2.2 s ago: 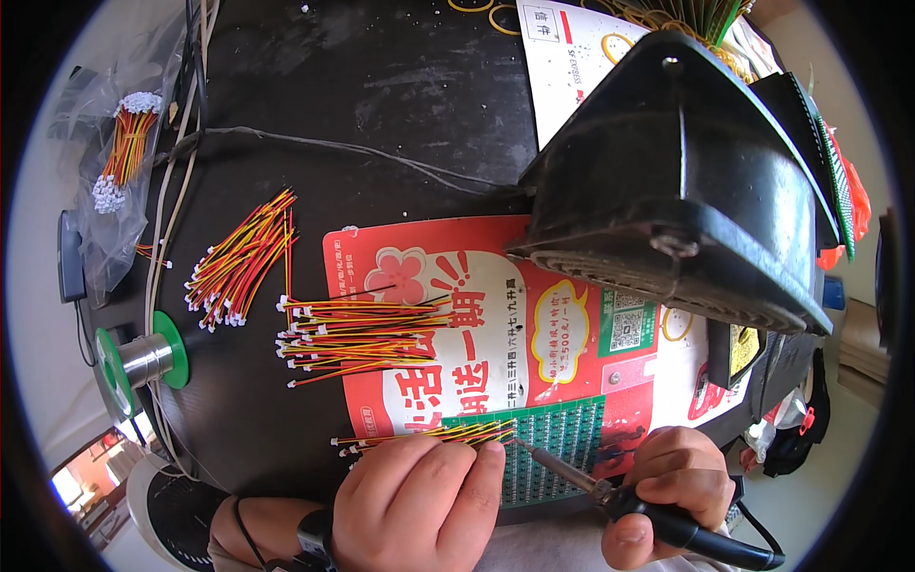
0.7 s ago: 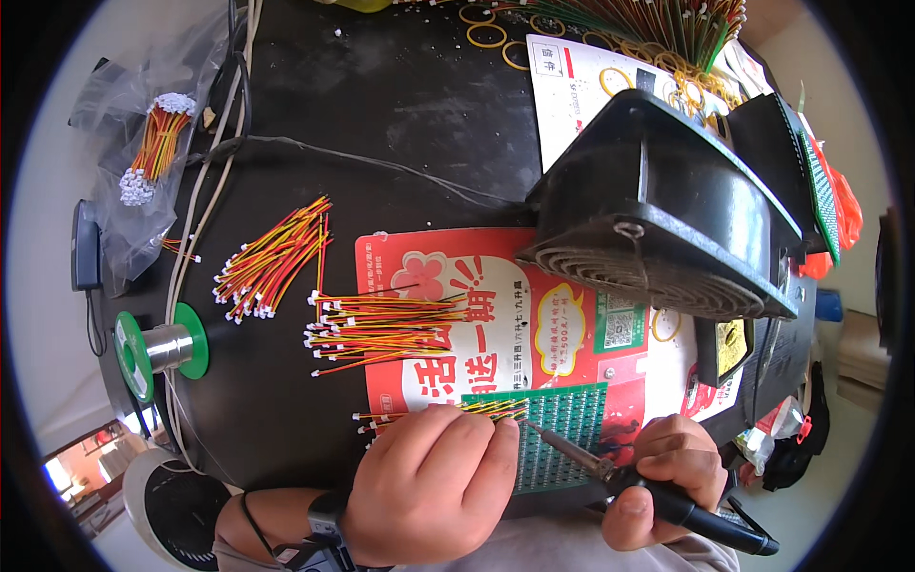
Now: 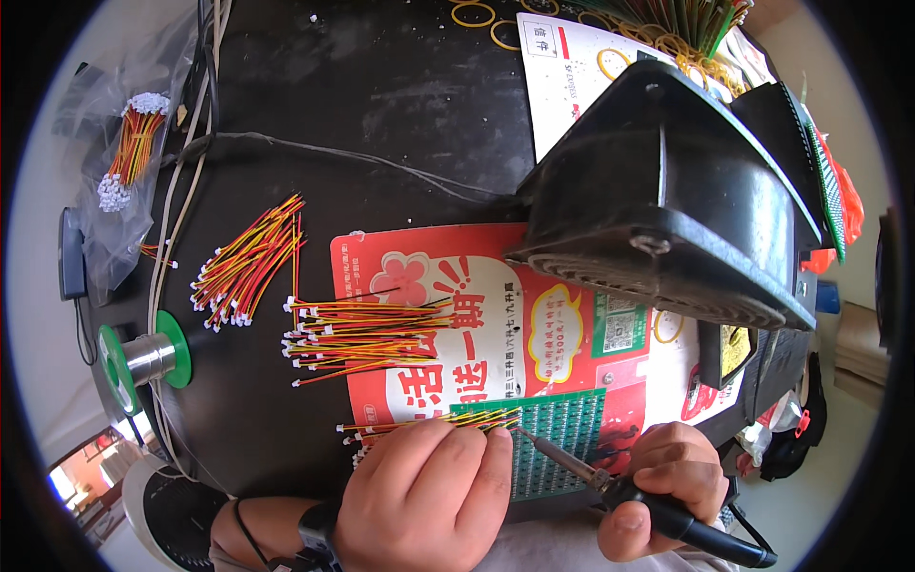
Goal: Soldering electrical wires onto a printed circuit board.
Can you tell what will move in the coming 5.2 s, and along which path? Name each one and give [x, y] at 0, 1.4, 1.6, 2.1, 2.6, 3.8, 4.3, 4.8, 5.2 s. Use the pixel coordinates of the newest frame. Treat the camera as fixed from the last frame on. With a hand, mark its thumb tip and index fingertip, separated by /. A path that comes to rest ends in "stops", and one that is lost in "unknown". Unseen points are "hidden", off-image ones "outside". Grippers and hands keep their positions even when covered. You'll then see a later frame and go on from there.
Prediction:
black-handled soldering iron: [640, 502] [658, 505] [657, 503] [663, 502] [660, 502] [661, 505] [653, 507] [642, 507] [637, 506]
red-yellow wire with white connector: hidden hidden hidden [369, 289] [379, 318] [482, 484] [482, 452] [479, 438] [474, 436]
left hand: [483, 454]/[497, 436] [460, 444]/[482, 429] [312, 333]/[297, 306] [305, 314]/[311, 292] [311, 355]/[319, 331] [459, 474]/[478, 472] [488, 463]/[502, 456] [476, 465]/[502, 442] [479, 464]/[499, 441]
right hand: [603, 513]/[649, 474] [639, 517]/[670, 479] [633, 508]/[664, 474] [637, 502]/[664, 472] [631, 506]/[665, 476] [638, 516]/[673, 474] [622, 518]/[662, 480] [605, 517]/[649, 481] [608, 523]/[650, 483]

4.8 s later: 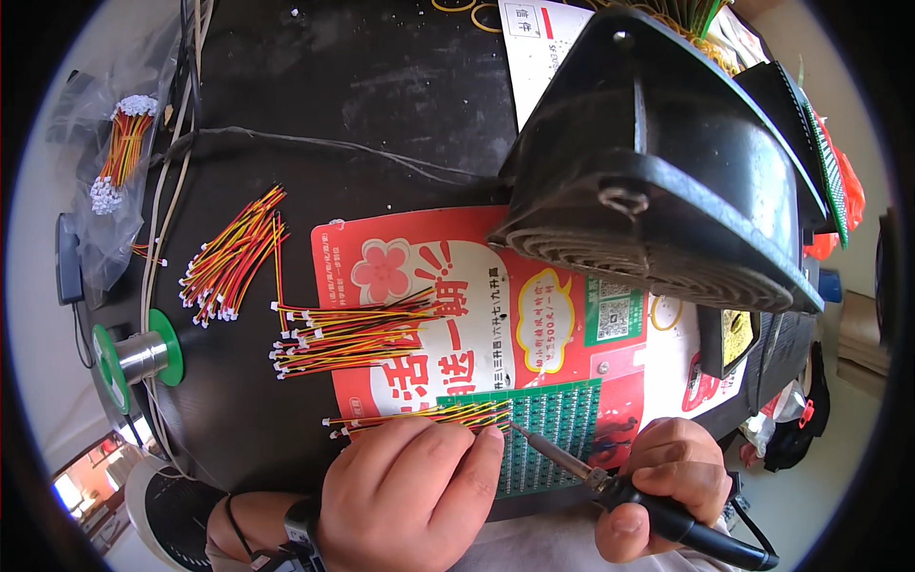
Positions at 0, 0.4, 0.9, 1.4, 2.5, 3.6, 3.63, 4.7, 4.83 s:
black-handled soldering iron: [640, 503] [634, 502] [642, 509] [638, 505] [638, 508] [653, 510] [652, 510] [656, 506] [662, 510]
left hand: [466, 459]/[491, 434] [469, 458]/[489, 434] [471, 459]/[492, 440] [476, 459]/[483, 446] [473, 461]/[485, 444] [267, 310]/[259, 290] [273, 304]/[264, 286] [360, 430]/[371, 431] [417, 469]/[413, 452]
right hand: [601, 513]/[647, 475] [603, 521]/[648, 478] [590, 524]/[645, 483] [609, 523]/[643, 479] [609, 525]/[648, 482] [627, 520]/[658, 477] stops

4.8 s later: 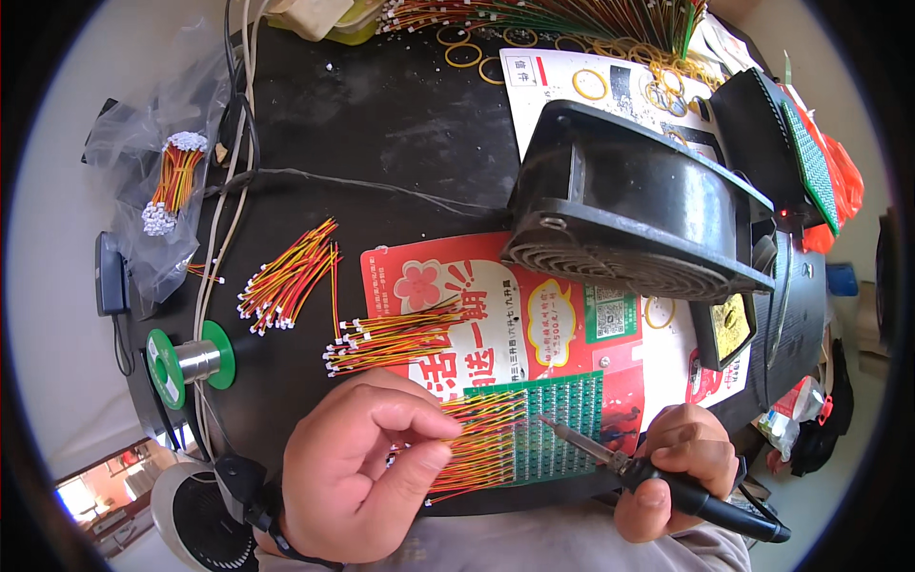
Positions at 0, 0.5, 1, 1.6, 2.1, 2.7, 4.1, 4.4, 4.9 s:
black-handled soldering iron: [661, 483] [657, 484] [666, 493] [641, 484] stops
red-yellow wire with white connector: [429, 442] [450, 449] [477, 460] [489, 441] [485, 433] [493, 426] [490, 430] stops
left hand: [445, 440]/[442, 423] [462, 444]/[445, 425] [470, 456]/[468, 448] [485, 451]/[510, 433] [485, 451]/[505, 432] [494, 451]/[509, 432] [501, 452]/[501, 440] stops
right hand: [627, 488]/[662, 453] [629, 494]/[664, 455] [642, 507]/[674, 467] [612, 494]/[649, 462] [610, 498]/[648, 465] [606, 500]/[642, 464] [605, 503]/[642, 466] [617, 503]/[656, 466] [609, 501]/[644, 463]

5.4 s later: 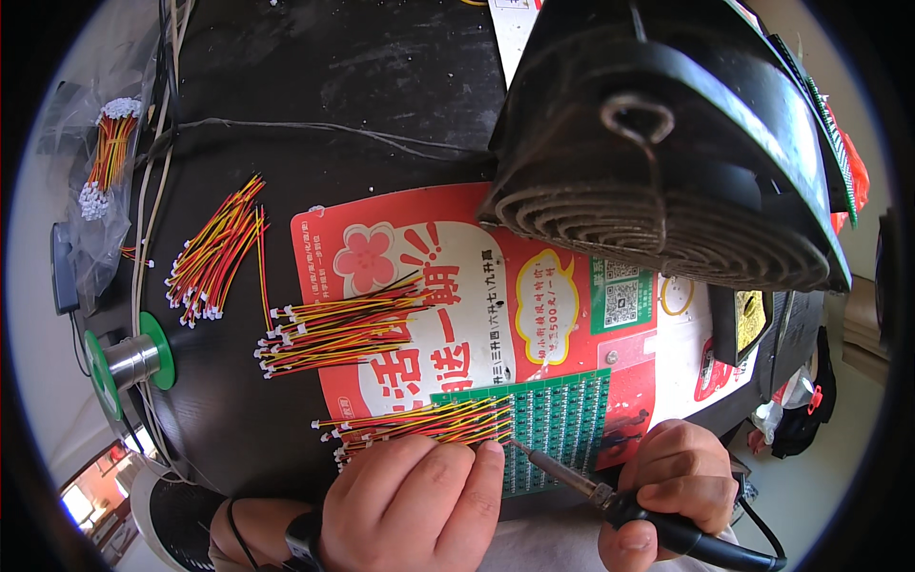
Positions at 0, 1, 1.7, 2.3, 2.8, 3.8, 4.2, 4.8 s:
black-handled soldering iron: [645, 519] [652, 521] [641, 518] [650, 524] [658, 519] stops
red-yellow wire with white connector: [262, 269] [262, 269] [262, 269] [262, 269] [262, 269] [277, 268] [265, 266] [401, 524]
left hand: [479, 469]/[483, 455] [488, 466]/[493, 451] [476, 463]/[494, 449] [482, 472]/[482, 456] [492, 469]/[506, 452] [259, 329]/[256, 290] [252, 325]/[243, 289] [434, 520]/[416, 504]
right hand: [616, 535]/[648, 497] [632, 543]/[675, 501] [613, 531]/[654, 493] [622, 543]/[661, 500] [643, 532]/[672, 491] [638, 518]/[665, 484] [633, 516]/[662, 484] [627, 524]/[660, 484]

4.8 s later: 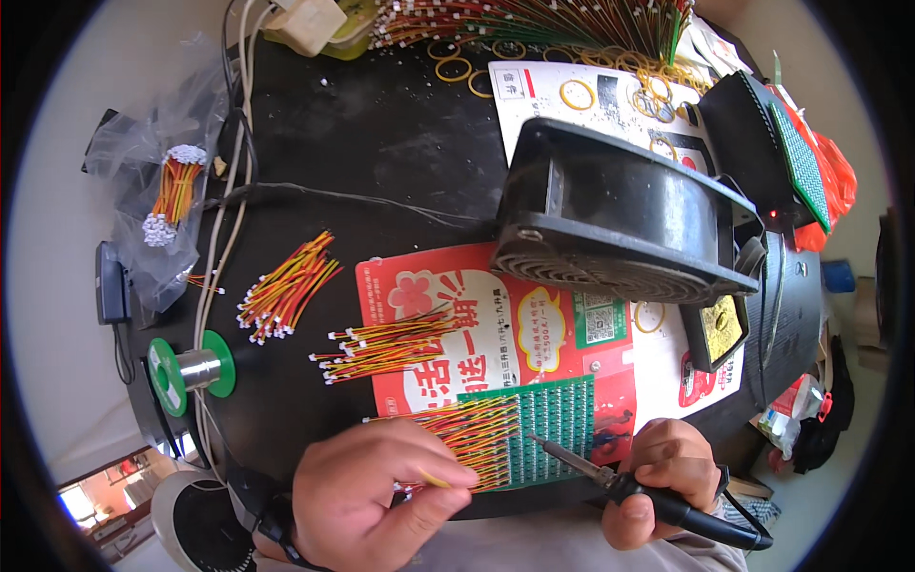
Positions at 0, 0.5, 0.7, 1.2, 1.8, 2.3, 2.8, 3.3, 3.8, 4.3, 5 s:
black-handled soldering iron: [646, 498] [642, 495] [639, 498] [632, 500] [625, 498] [636, 501] [631, 499] stops
red-yellow wire with white connector: [433, 480] [486, 478] [486, 459] [487, 445] stops
left hand: [457, 487]/[444, 473] [482, 479]/[504, 472] [490, 467]/[507, 457] [491, 464]/[505, 449] [492, 465]/[499, 447] [494, 464]/[501, 448] [497, 465]/[498, 457] stops
right hand: [614, 502]/[643, 470] [619, 501]/[652, 470] [617, 506]/[648, 476] [605, 510]/[638, 482] [585, 508]/[623, 480] [603, 511]/[632, 481] [603, 519]/[643, 480] [602, 512]/[628, 480] [612, 517]/[641, 487] [604, 512]/[629, 481] [603, 510]/[629, 478]

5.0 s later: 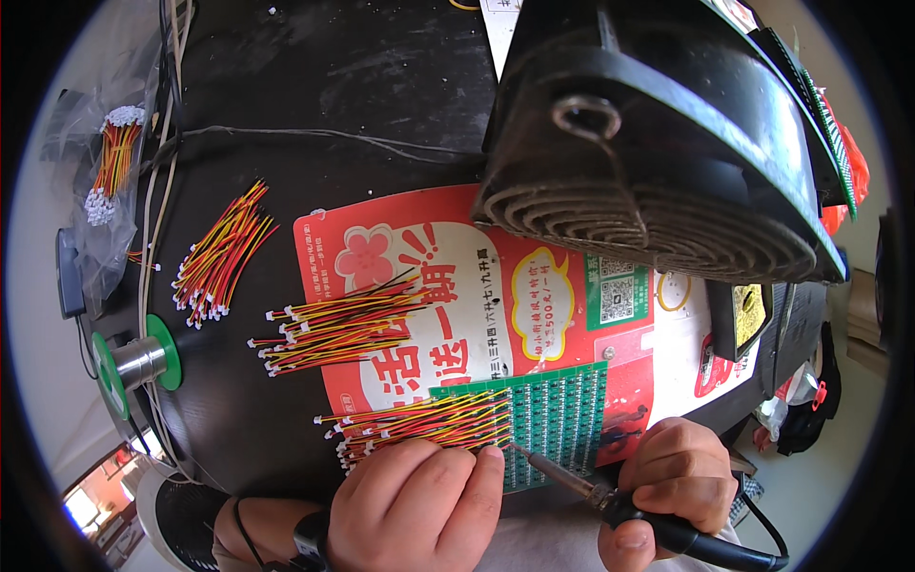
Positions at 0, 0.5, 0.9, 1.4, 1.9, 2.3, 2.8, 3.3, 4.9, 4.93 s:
red-yellow wire with white connector: hidden hidden hidden [336, 300] [272, 316] [413, 517] [487, 483] [471, 454] stops
left hand: [476, 470]/[481, 460] [479, 470]/[480, 458] [474, 461]/[489, 445] [263, 324]/[264, 293] [220, 341]/[220, 320] [404, 489]/[391, 480] [471, 486]/[499, 481] [477, 470]/[494, 458] [485, 468]/[482, 461] unknown
right hand: [613, 531]/[646, 494] [623, 538]/[665, 498] [632, 530]/[665, 485] [637, 520]/[667, 479] [624, 520]/[660, 485] [621, 524]/[657, 487] [622, 527]/[658, 489] [620, 537]/[660, 493] [598, 534]/[645, 494] [598, 536]/[645, 495]

